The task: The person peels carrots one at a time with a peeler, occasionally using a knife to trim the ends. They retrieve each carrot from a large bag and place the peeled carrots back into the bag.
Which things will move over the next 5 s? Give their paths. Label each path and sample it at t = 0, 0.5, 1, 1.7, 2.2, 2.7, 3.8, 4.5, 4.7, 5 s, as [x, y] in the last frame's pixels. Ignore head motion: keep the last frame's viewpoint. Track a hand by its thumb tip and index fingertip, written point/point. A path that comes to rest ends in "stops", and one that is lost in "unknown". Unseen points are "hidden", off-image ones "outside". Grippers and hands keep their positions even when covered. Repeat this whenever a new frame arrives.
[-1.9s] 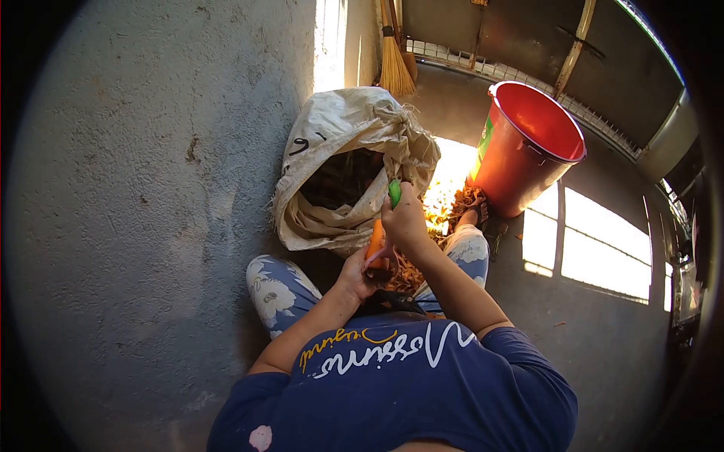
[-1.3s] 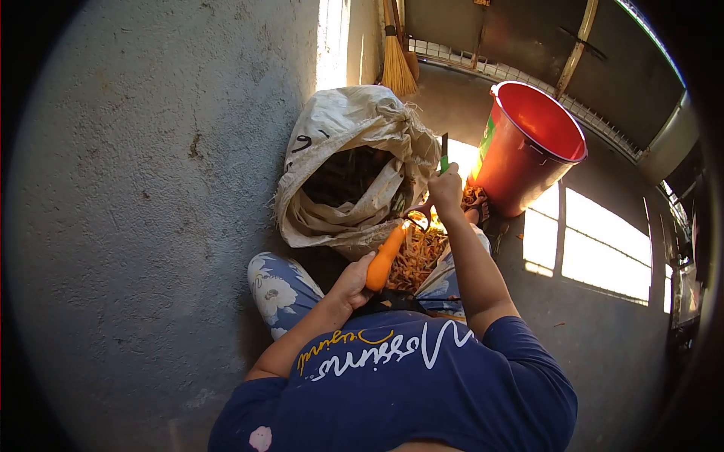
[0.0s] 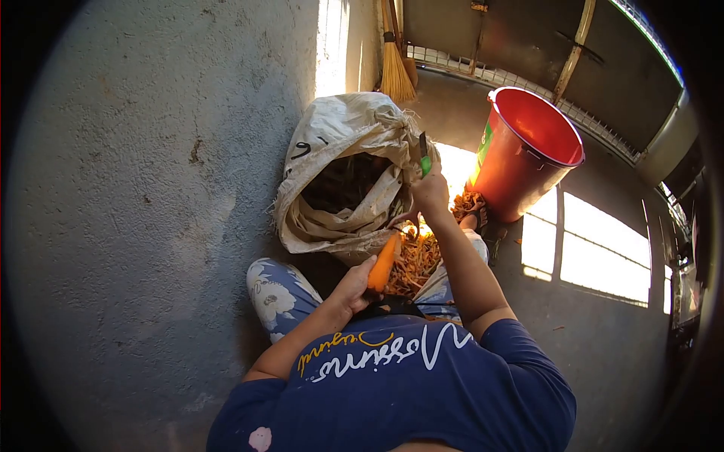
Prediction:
carrot: [385, 263] [384, 263] [376, 247] [377, 258] [378, 263] [383, 272] [383, 259] [355, 251] [358, 250] [379, 264]
pink Y-shaped peeler: [411, 216] [396, 235] [389, 248] [399, 241] [414, 221] [412, 231] [435, 219] [438, 228] [436, 229] [408, 220]
green-handled knife: [425, 158] [400, 172] [400, 183] [410, 178] [435, 163] [424, 170] [444, 165] [458, 175] [458, 175] [429, 155]
left hand: [373, 251]/[386, 261] [367, 248]/[385, 257] [364, 243]/[382, 248] [366, 251]/[383, 258] [368, 256]/[385, 265] [373, 263]/[383, 274] [377, 273]/[374, 256] [345, 243]/[369, 248] [346, 243]/[368, 246] [374, 258]/[380, 255]
right hand: [418, 177]/[428, 174] [394, 190]/[403, 183] [392, 196]/[402, 193] [401, 190]/[412, 186] [423, 177]/[434, 175] [416, 185]/[424, 180] [442, 184]/[451, 182] [444, 187]/[449, 188] [442, 189]/[447, 190] [417, 168]/[425, 165]

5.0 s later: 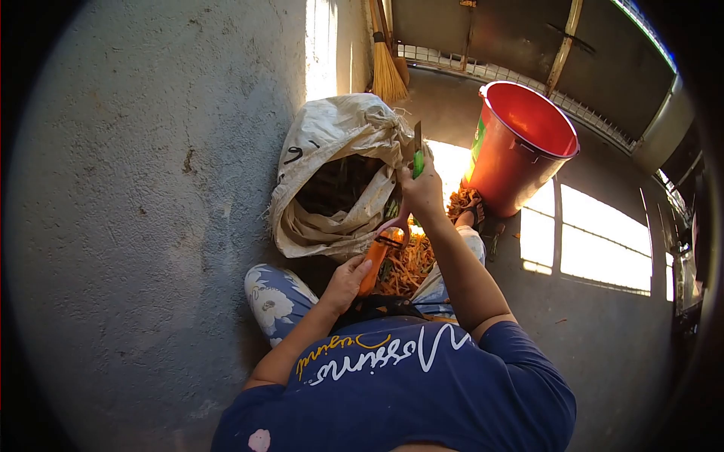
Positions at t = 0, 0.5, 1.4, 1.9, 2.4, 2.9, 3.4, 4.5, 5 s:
carrot: [373, 266] [357, 256] [366, 255] [361, 240] [340, 227] [349, 238] [347, 250] [353, 255] [354, 258]
pink Y-shaped peeler: [400, 220] [417, 222] [408, 267] [404, 262] [414, 281] [415, 293] [435, 277] [420, 302] [423, 302]
green-handled knife: [419, 154] [431, 160] [394, 217] [386, 228] [383, 231] [365, 245] [395, 220] [368, 259] [372, 258]
left hand: [367, 259]/[374, 256] [347, 250]/[369, 252] [358, 241]/[379, 248] [351, 241]/[371, 240] [352, 236]/[341, 223] [351, 243]/[343, 240] [355, 256]/[348, 248] [363, 265]/[359, 255] [367, 273]/[366, 261]
right hand: [407, 168]/[415, 164] [417, 174]/[423, 171] [380, 228]/[382, 236] [376, 236]/[375, 245] [375, 238]/[385, 240] [360, 255]/[371, 257] [398, 228]/[407, 240] [366, 266]/[380, 271] [370, 264]/[379, 269]

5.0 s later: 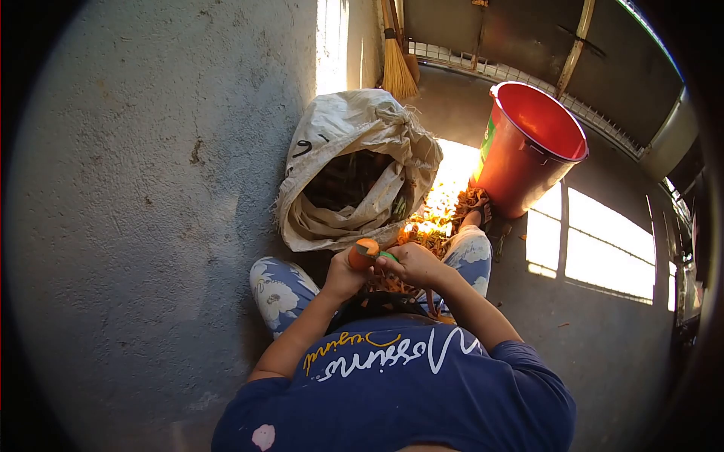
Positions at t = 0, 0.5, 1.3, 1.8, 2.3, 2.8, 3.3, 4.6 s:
carrot: [362, 254] [377, 264] hidden hidden hidden hidden hidden hidden
carrot: hidden hidden hidden hidden hidden [357, 230] [355, 248] [357, 246]
pink Y-shaped peeler: [430, 301] [426, 299] [479, 203] [442, 276] [432, 276] [421, 278] [423, 288] [429, 289]
green-handled knife: [380, 254] [383, 252] [477, 152] [432, 230] [428, 223] [372, 229] [376, 237] [373, 246]
left hand: [374, 269]/[373, 258] [381, 279]/[378, 261] [333, 210]/[331, 207] [334, 189]/[335, 183] [336, 189]/[331, 177] [367, 231]/[357, 224] [365, 249]/[359, 242] [364, 252]/[360, 243]
right hand: [377, 260]/[387, 266] [379, 274]/[381, 250] [464, 159]/[467, 170] [423, 238]/[416, 246] [424, 225]/[413, 242] [371, 235]/[375, 242] [377, 241]/[391, 259] [372, 252]/[374, 256]

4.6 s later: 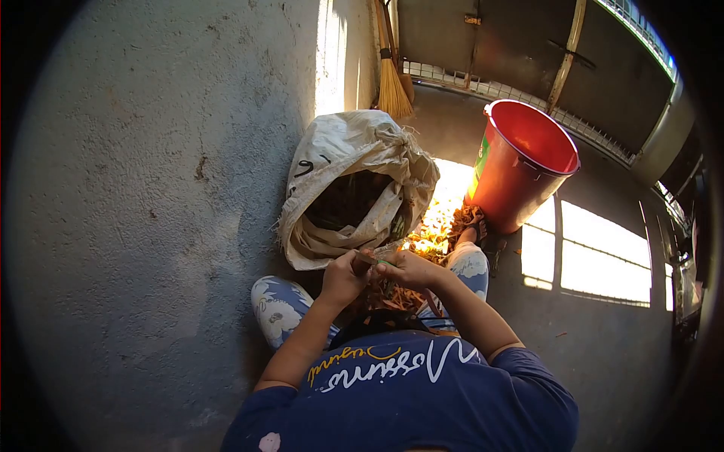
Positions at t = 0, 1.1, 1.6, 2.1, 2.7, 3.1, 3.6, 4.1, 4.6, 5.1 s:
carrot: [361, 263] [370, 260] [377, 280] [372, 262] [376, 276] [374, 267] [373, 275] stops
pink Y-shaped peeler: [432, 303] [387, 258] [395, 242] [382, 260] [405, 234] [382, 265] [407, 236] [384, 263] [390, 263] [402, 245]
green-handled knife: [378, 263] [401, 193] [408, 184] [391, 194] [421, 177] [386, 201] [424, 181] [388, 200] [394, 199] [415, 187]
left hand: [368, 269]/[364, 261] [357, 251]/[374, 254] [368, 257]/[383, 259] [360, 254]/[378, 250] [363, 262]/[381, 267] [363, 260]/[379, 259] [362, 262]/[381, 267] [367, 262]/[384, 266] stops
right hand: [377, 269]/[378, 272] [387, 203]/[397, 200] [400, 197]/[409, 193] [382, 207]/[393, 202] [414, 191]/[422, 192] [380, 214]/[391, 210] [416, 193]/[424, 193] [383, 216]/[394, 212] [388, 216]/[399, 212] [407, 202]/[416, 200]

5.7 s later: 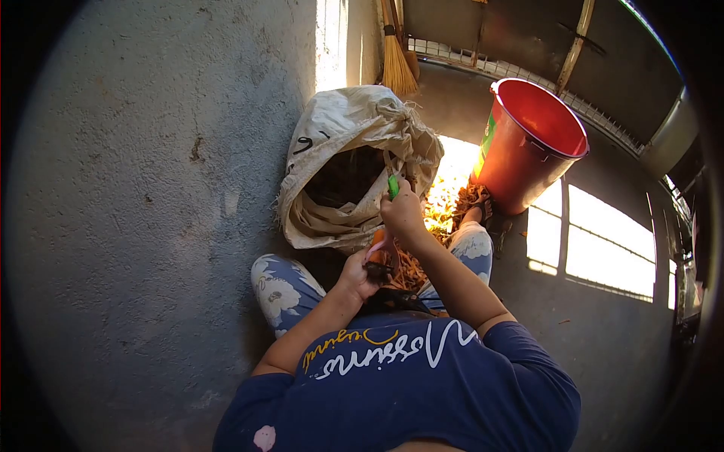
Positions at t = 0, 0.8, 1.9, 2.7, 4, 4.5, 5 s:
pink Y-shaped peeler: [387, 243] [384, 245] [378, 245] [395, 223] [404, 225] [385, 245] [406, 221]
green-handled knife: [391, 177] [388, 177] [378, 177] [402, 160] [420, 164] [389, 176] [420, 166]
right hand: [386, 194]/[396, 190] [382, 191]/[394, 188] [374, 192]/[386, 187] [397, 175]/[408, 171] [409, 177]/[418, 176] [384, 190]/[393, 188] [413, 180]/[422, 179]

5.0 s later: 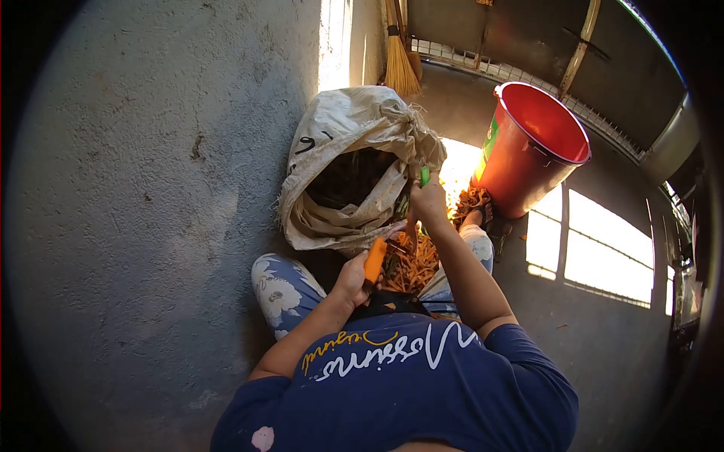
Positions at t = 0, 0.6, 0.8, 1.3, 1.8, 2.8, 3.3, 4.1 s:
carrot: [374, 262] [383, 270] [389, 275] [375, 256] [385, 270] [362, 247] [363, 248] [378, 253]
pink Y-shaped peeler: [408, 225] [410, 223] [413, 218] [394, 245] [414, 213] [434, 268] [437, 288] [422, 289]
green-handled knife: [424, 169] [420, 164] [422, 162] [405, 178] [432, 159] [403, 215] [385, 248] [397, 231]
left hand: [367, 249]/[384, 255] [376, 259]/[389, 262] [381, 262]/[392, 266] [364, 248]/[383, 250] [372, 258]/[388, 266] [371, 258]/[370, 242] [373, 259]/[370, 240] [376, 263]/[359, 226]
right hand: [416, 184]/[425, 183] [415, 182]/[424, 178] [418, 183]/[428, 176] [396, 191]/[406, 191] [425, 175]/[435, 173] [394, 225]/[402, 228] [383, 258]/[384, 260] [388, 246]/[389, 242]

